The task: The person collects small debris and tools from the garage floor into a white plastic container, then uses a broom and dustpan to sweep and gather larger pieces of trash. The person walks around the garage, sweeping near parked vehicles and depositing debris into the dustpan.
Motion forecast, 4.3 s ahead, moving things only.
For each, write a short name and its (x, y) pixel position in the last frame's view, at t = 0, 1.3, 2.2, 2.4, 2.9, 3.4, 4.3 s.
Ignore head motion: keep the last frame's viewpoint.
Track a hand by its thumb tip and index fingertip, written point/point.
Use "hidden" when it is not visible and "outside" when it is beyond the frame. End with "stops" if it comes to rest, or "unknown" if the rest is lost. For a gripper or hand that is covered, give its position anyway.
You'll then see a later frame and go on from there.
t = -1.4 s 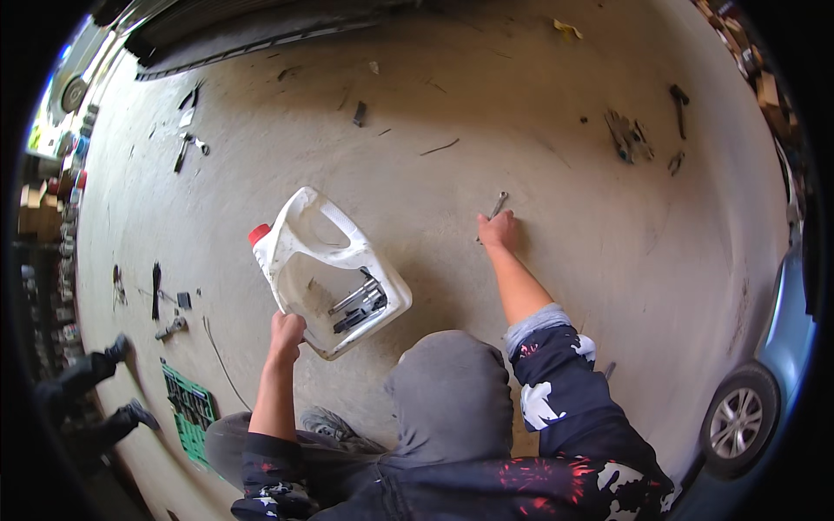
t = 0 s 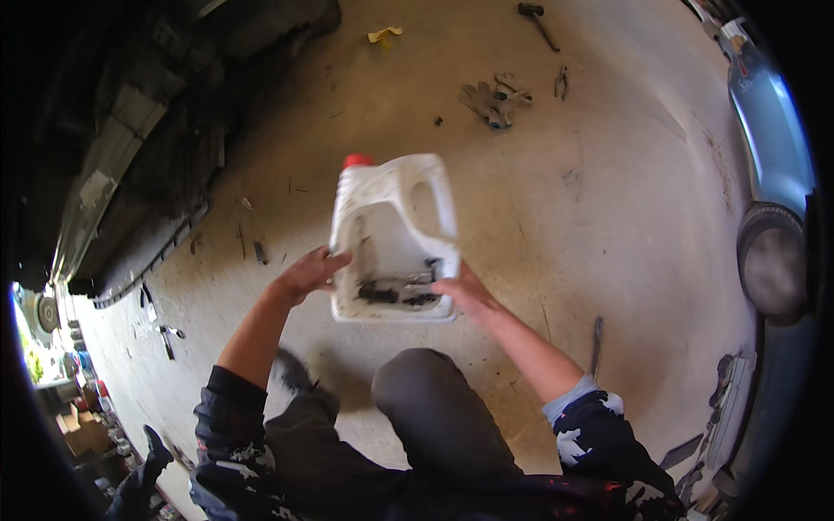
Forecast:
white cut-open plastic jug with red cap: (394, 240) (573, 230) (643, 239) (660, 238) (696, 257) (671, 270) (673, 264)
green-handled screwdriver: hidden (379, 78) (572, 200) (611, 237) (611, 237) (643, 200) hidden
left hand: (346, 258)/(345, 261) (373, 67)/(372, 69) (567, 206)/(554, 207) (588, 151)/(580, 155) (585, 175)/(569, 168) (640, 216)/(630, 213) (535, 32)/(529, 40)
right hand: (435, 287)/(435, 255) (565, 279)/(563, 275) (639, 308)/(624, 300) (669, 282)/(653, 281) (702, 281)/(687, 285) (662, 296)/(653, 295) (672, 289)/(652, 285)

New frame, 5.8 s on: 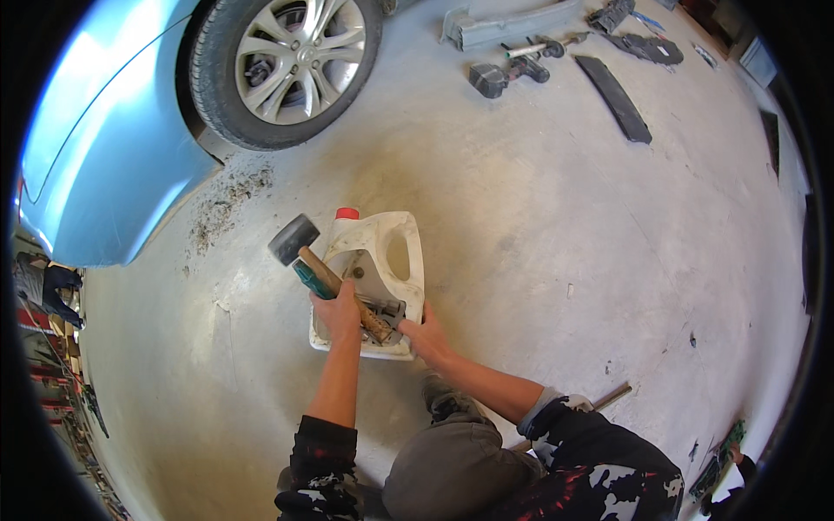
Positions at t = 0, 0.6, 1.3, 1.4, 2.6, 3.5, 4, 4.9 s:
white cut-open plastic jug with red cap: (371, 284) (385, 239) (528, 159) stops
green-handled screwdriver: (319, 284) (406, 247) hidden hidden hidden hidden hidden hidden
rubber mallet with wooden handle: (319, 270) (386, 201) hidden hidden hidden hidden hidden hidden
small long-handled hammer: (162, 484) (162, 484) (162, 484) (162, 484) (162, 484) outside hidden (89, 466)
left hand: (347, 283)/(323, 280) (382, 281)/(364, 251) (241, 445)/(238, 442) (252, 450)/(246, 444) outside outside outside (93, 424)/(80, 423)
right hand: (402, 324)/(412, 304) (420, 272)/(423, 259) (529, 195)/(529, 188) (523, 203)/(523, 202) outside outside (154, 503)/(155, 494) unknown

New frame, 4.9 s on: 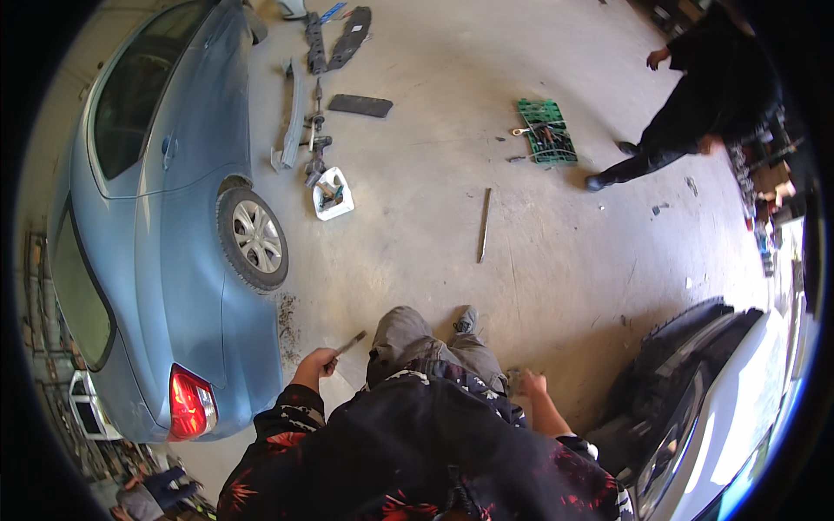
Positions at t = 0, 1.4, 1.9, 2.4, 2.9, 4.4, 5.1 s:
small long-handled hammer: (345, 346) (430, 178) (430, 178) hidden hidden hidden hidden
left hand: (337, 353)/(333, 357) (335, 263)/(330, 271) (329, 284)/(325, 288) (371, 232)/(366, 235) (496, 227)/(488, 226) (623, 233)/(621, 235) (635, 123)/(633, 124)
right hand: (519, 380)/(520, 380) (449, 379)/(448, 390) (492, 389)/(483, 393) (500, 416)/(498, 419) (500, 408)/(498, 409) (666, 257)/(663, 259) (689, 257)/(685, 260)

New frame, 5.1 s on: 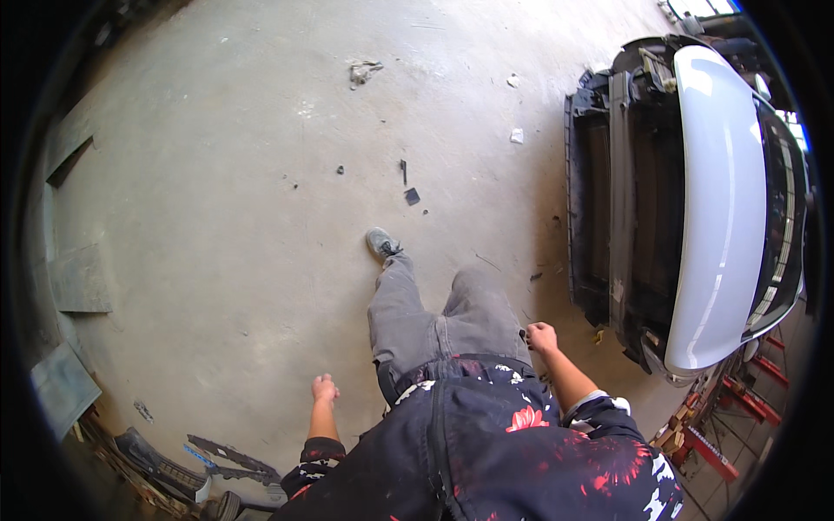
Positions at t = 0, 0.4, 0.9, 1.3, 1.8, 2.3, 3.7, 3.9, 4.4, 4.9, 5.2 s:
left hand: (327, 372)/(330, 378) (283, 309)/(284, 306) (247, 313)/(249, 314) (293, 350)/(296, 347) (327, 367)/(333, 369) (312, 425)/(312, 424) (150, 270)/(153, 272) (151, 217)/(151, 222) (232, 18)/(233, 22) outside outside
right hand: (529, 327)/(528, 331) (483, 286)/(485, 291) (347, 140)/(350, 147) (292, 145)/(298, 145) (221, 222)/(225, 217) (177, 407)/(181, 402) (279, 289)/(282, 296) (285, 303)/(286, 307) (294, 140)/(291, 151) outside outside

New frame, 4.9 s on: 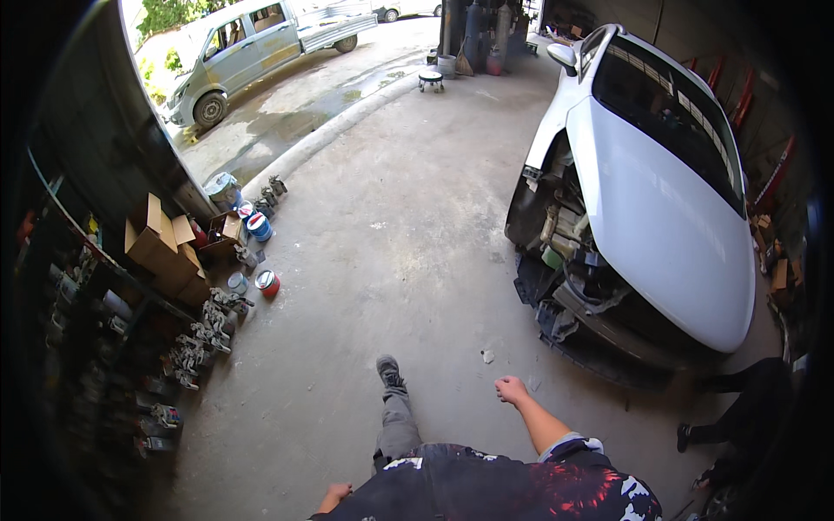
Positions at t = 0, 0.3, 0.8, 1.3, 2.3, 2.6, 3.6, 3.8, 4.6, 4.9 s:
left hand: (355, 487)/(352, 484) (326, 374)/(323, 376) (356, 209)/(356, 215) (364, 168)/(362, 171) (416, 86)/(415, 89) (430, 71)/(428, 73) (460, 48)/(455, 46) (461, 48)/(457, 49) (465, 53)/(465, 54) (466, 49)/(467, 51)
right hand: (497, 387)/(498, 390) (488, 359)/(488, 363) (462, 258)/(463, 260) (471, 161)/(472, 160) (488, 89)/(487, 89) (481, 94)/(483, 96) (487, 63)/(489, 64) (488, 61)/(488, 62) (466, 45)/(464, 50) (468, 43)/(467, 44)

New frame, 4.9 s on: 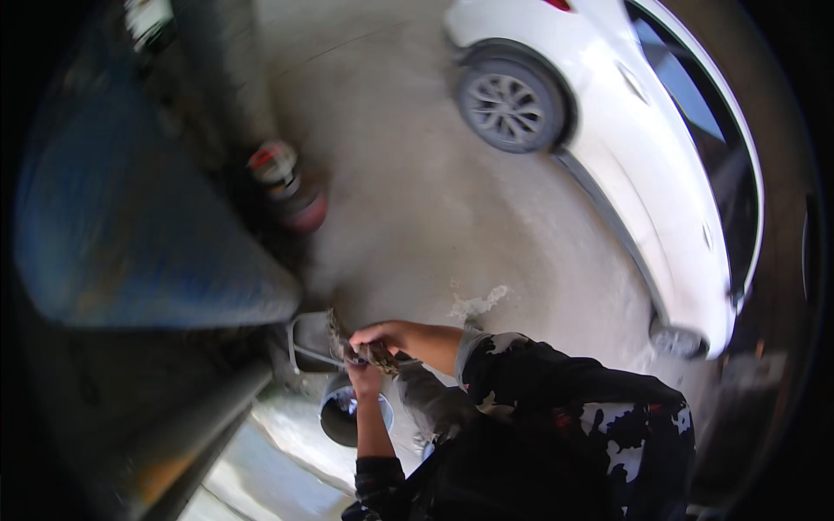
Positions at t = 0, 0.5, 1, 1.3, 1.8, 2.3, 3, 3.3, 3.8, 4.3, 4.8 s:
straw broom: (365, 348) (520, 336) (513, 456) (491, 475) (551, 455) (596, 477) (608, 484) (620, 480) (652, 444) (663, 424) (672, 389)
long-handled metal dustpan: (314, 341) (427, 327) (577, 325) (625, 344) (659, 379) (656, 412) (658, 425) (667, 423) (670, 417) (675, 393) (679, 393)
left hand: (362, 355)/(359, 345) (414, 321)/(419, 320) (591, 305)/(590, 311) (639, 321)/(636, 325) (671, 362)/(669, 363) (671, 391)/(668, 395) (671, 417)/(672, 411) (683, 410)/(680, 413) (682, 405)/(679, 410) (686, 395)/(683, 400) (696, 394)/(694, 399)
right hand: (355, 345)/(358, 354) (554, 391)/(549, 393) (538, 451)/(533, 453) (537, 457)/(534, 456) (596, 448)/(592, 446) (632, 474)/(629, 475) (639, 488)/(637, 489) (646, 488)/(644, 490) (670, 457)/(668, 460) (682, 432)/(679, 434) (692, 399)/(689, 402)

